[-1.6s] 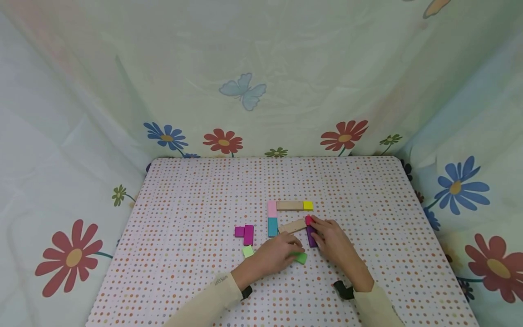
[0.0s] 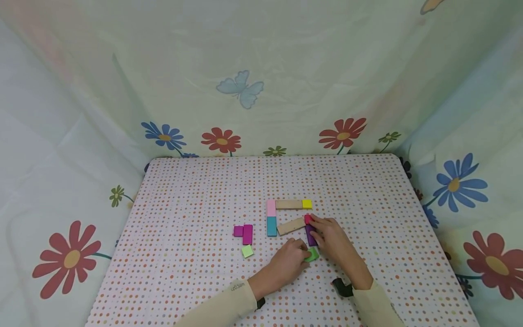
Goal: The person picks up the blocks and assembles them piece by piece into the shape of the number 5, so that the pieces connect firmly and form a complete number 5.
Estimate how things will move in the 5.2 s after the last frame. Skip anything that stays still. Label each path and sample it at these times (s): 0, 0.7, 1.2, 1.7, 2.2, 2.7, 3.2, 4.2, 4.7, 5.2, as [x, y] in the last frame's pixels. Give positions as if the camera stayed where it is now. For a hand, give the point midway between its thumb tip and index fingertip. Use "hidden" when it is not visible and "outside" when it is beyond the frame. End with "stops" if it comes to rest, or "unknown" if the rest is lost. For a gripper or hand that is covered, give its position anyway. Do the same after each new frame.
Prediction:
magenta rectangular block: [248, 234] [248, 234] [248, 234] [248, 234] [248, 234] [248, 234] [252, 231] [257, 233] [279, 249] [287, 269]
left hand: [322, 261] [324, 259] [316, 250] [273, 232] [265, 248] [261, 245] [262, 231] [267, 237] [290, 248] [299, 268]

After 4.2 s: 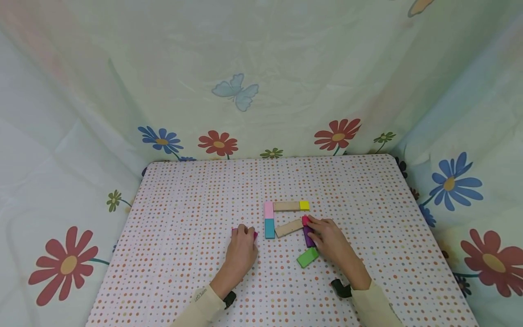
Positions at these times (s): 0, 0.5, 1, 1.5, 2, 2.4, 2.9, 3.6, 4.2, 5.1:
magenta rectangular block: [255, 235] [277, 250] [285, 270] [281, 266] [289, 268] stops
light green cube: [242, 256] [242, 256] [242, 256] [242, 256] [242, 256] [242, 256] [242, 256] [242, 256] [243, 257] [272, 266]
left hand: [265, 238] [288, 249] [297, 269] [293, 267] [301, 267] [301, 267] [302, 268] [299, 264] [260, 257] [285, 268]

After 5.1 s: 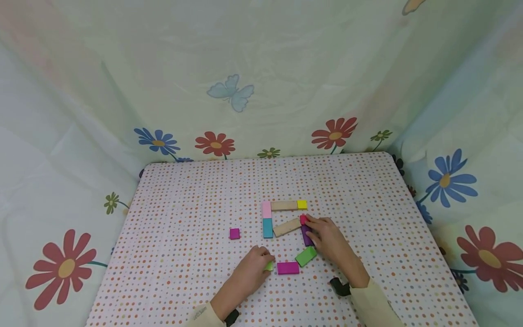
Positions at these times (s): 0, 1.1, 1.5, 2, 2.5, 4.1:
left hand: [284, 267] [283, 268] [286, 266] [257, 232] [254, 234] unknown

